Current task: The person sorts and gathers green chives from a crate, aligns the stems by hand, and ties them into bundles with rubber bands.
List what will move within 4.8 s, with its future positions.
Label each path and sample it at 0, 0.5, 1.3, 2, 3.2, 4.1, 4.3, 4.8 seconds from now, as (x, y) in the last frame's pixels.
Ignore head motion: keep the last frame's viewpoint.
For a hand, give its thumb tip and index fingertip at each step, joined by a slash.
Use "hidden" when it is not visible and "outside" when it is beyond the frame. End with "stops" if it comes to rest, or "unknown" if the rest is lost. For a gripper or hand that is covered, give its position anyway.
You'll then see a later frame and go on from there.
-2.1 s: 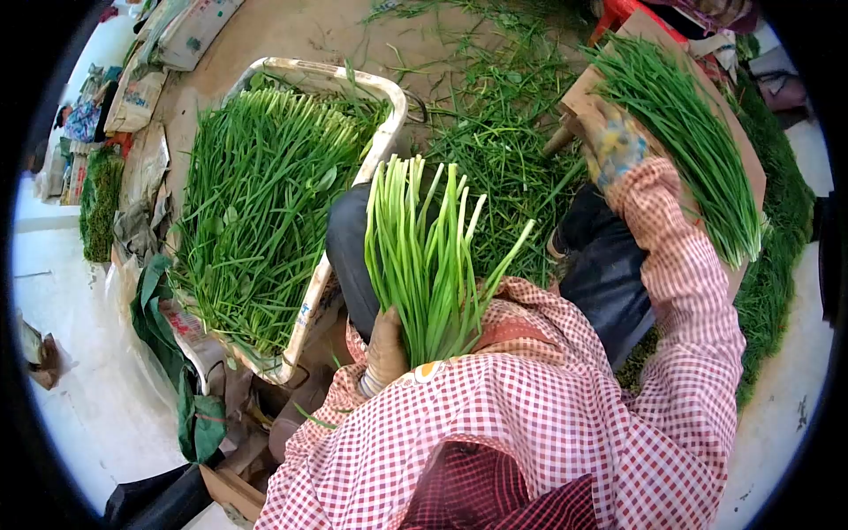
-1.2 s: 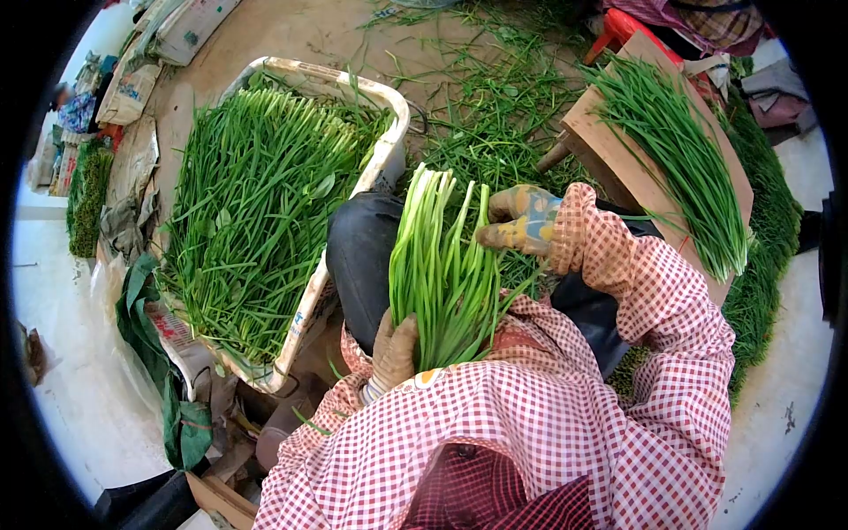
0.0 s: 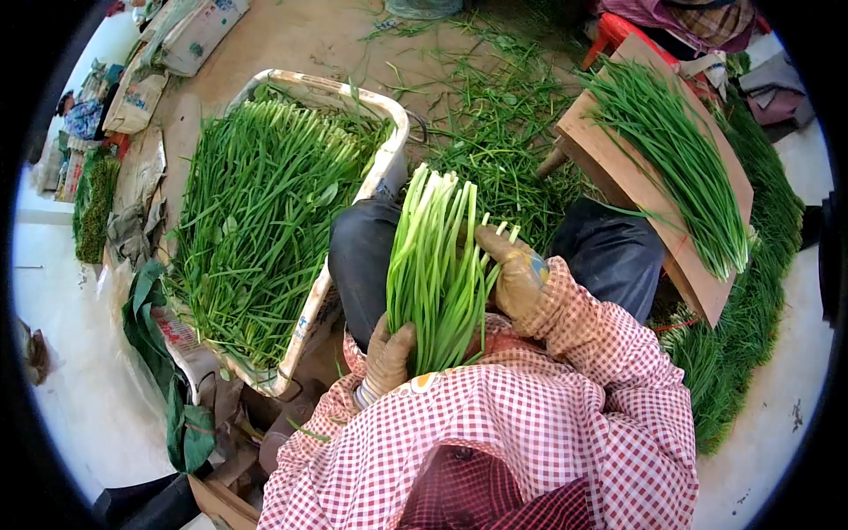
handful of green chives: (437, 291) (469, 283) (517, 220) (514, 171) (375, 159) (507, 169) (553, 214) (588, 281)
left hand: (408, 325)/(413, 299) (433, 326)/(433, 298) (390, 304)/(332, 230) (527, 153)/(586, 141) (423, 156)/(436, 123) (501, 166)/(520, 155) (459, 143)/(474, 135) (583, 266)/(580, 248)
right hand: (483, 228)/(462, 225) (567, 207)/(502, 189) (697, 124)/(668, 113) (683, 187)/(651, 161) (522, 218)/(540, 124) (641, 272)/(613, 232) (667, 322)/(650, 289) (674, 356)/(652, 321)

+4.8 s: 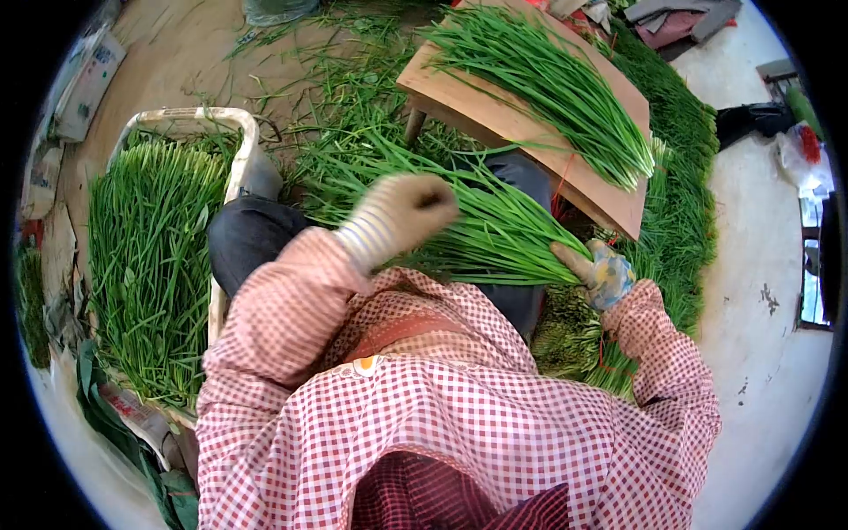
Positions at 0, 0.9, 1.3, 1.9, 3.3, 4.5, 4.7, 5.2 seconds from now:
handful of green chives: (470, 228) (371, 54) (315, 2) (474, 150) (576, 109) hidden hidden hidden
left hand: (445, 210)/(440, 193) (374, 292)/(387, 269) (502, 264)/(527, 202) (459, 124)/(476, 107) (594, 169)/(624, 123) (621, 104)/(620, 94) (614, 112)/(613, 102) (610, 108)/(605, 104)
right hand: (597, 278)/(555, 249) (517, 75)/(476, 34) outside (552, 238)/(552, 191) (628, 161)/(624, 133) (618, 165)/(635, 123) (617, 165)/(629, 130) (617, 166)/(627, 132)

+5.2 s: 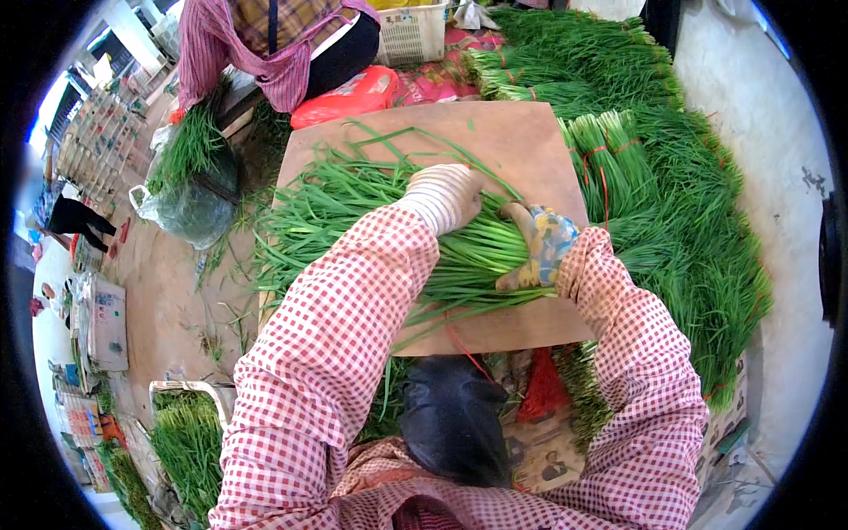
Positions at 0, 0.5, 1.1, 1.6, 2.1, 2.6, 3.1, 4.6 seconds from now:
large bundle of green chives: (398, 232) (404, 241) (406, 233) (412, 236) (384, 237) (381, 234) (379, 238) (390, 230)
left hand: (470, 197)/(465, 191) (427, 162)/(424, 148) (483, 201)/(478, 193) (444, 184)/(440, 177) (183, 272)/(178, 252) (379, 311)/(371, 272) (342, 348)/(335, 326) (336, 285)/(339, 273)

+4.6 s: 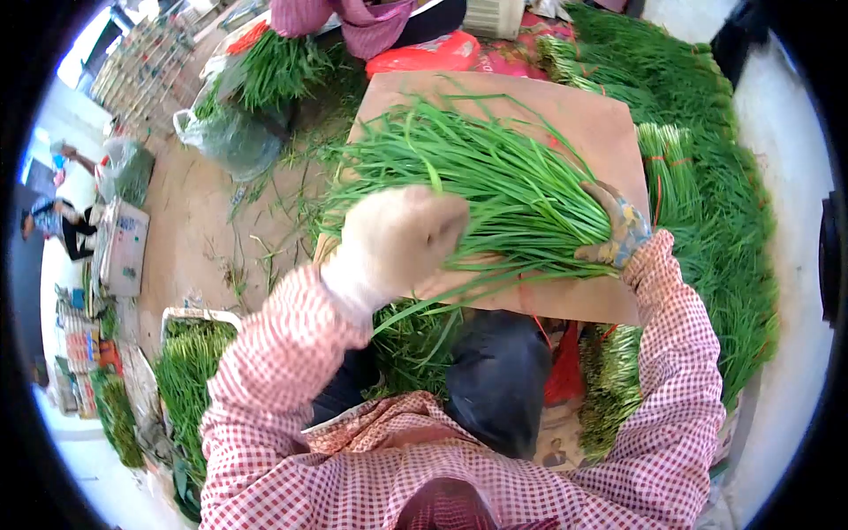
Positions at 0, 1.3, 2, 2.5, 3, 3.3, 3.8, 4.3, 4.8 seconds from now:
large bundle of green chives: (470, 185) (471, 192) (496, 197) (481, 187) (477, 198) (482, 199) (475, 195) (470, 202) (477, 202)
red tie string: (553, 143) (553, 143) (553, 143) (553, 143) (553, 143) (553, 143) (562, 178) (557, 202) (576, 203)
left hand: (448, 219)/(453, 207) (437, 252)/(446, 211) (558, 261)/(571, 189) (555, 255)/(580, 177) (546, 266)/(560, 186) (546, 262)/(557, 190) (547, 259)/(555, 193) (547, 261)/(553, 193) (547, 263)/(566, 192)
right hand: (583, 256)/(589, 184) (580, 258)/(583, 186) (582, 197)/(587, 153) (581, 265)/(572, 192) (578, 266)/(572, 194) (581, 218)/(573, 177) (566, 158)/(572, 149) (567, 204)/(564, 189) (583, 268)/(605, 190)

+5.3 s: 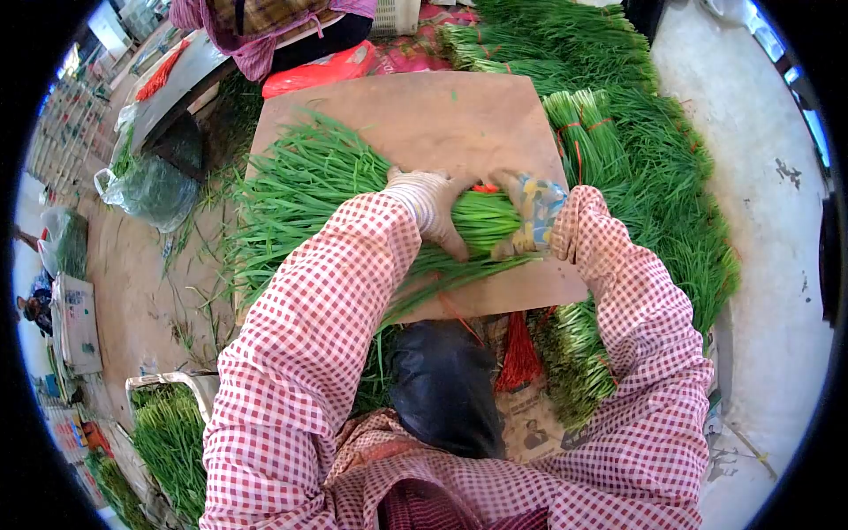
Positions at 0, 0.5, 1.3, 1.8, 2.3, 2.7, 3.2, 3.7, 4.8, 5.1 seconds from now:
large bundle of green chives: (378, 212) (386, 213) (385, 210) (373, 217) (367, 217) (361, 216) (365, 215) (371, 219) (400, 205) (404, 210)
red tie string: (484, 189) (483, 188) (483, 183) (482, 206) (476, 201) (479, 199) (489, 196) (487, 218) (485, 198) (478, 252)
right hand: (503, 249)/(495, 179) (464, 317)/(439, 299) (496, 277)/(497, 272) (503, 229)/(522, 176) (492, 214)/(505, 168) (494, 215)/(502, 171) (504, 207)/(510, 160) (485, 196)/(487, 178) (475, 215)/(473, 222) (474, 321)/(467, 308)

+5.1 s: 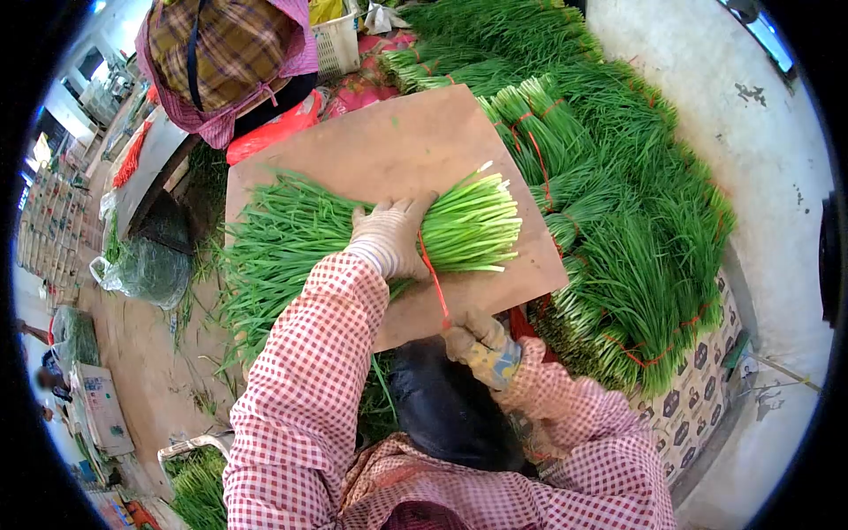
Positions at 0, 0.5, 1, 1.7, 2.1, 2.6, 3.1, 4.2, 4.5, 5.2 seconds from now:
large bundle of green chives: (364, 245) (363, 247) (359, 247) (357, 250) (356, 253) (343, 248) (354, 252) (322, 260) (317, 258) (366, 245)
red tie string: (431, 269) (430, 264) (428, 266) (427, 265) (429, 267) (422, 297) (427, 263) (424, 251) (435, 227) (454, 274)
left hand: (425, 280)/(429, 199) (425, 278)/(429, 200) (426, 275)/(421, 189) (423, 279)/(421, 201) (423, 285)/(426, 201) (421, 281)/(418, 210) (423, 281)/(422, 199) (254, 320)/(243, 278) (226, 369)/(208, 334) (434, 325)/(427, 300)
right hand: (447, 334)/(439, 324) (496, 176)/(496, 152) (614, 108)/(615, 108) (494, 200)/(490, 190) (661, 146)/(661, 145) (399, 186)/(387, 166) (489, 199)/(486, 184) (465, 274)/(420, 181) (461, 257)/(420, 188) (490, 308)/(468, 245)

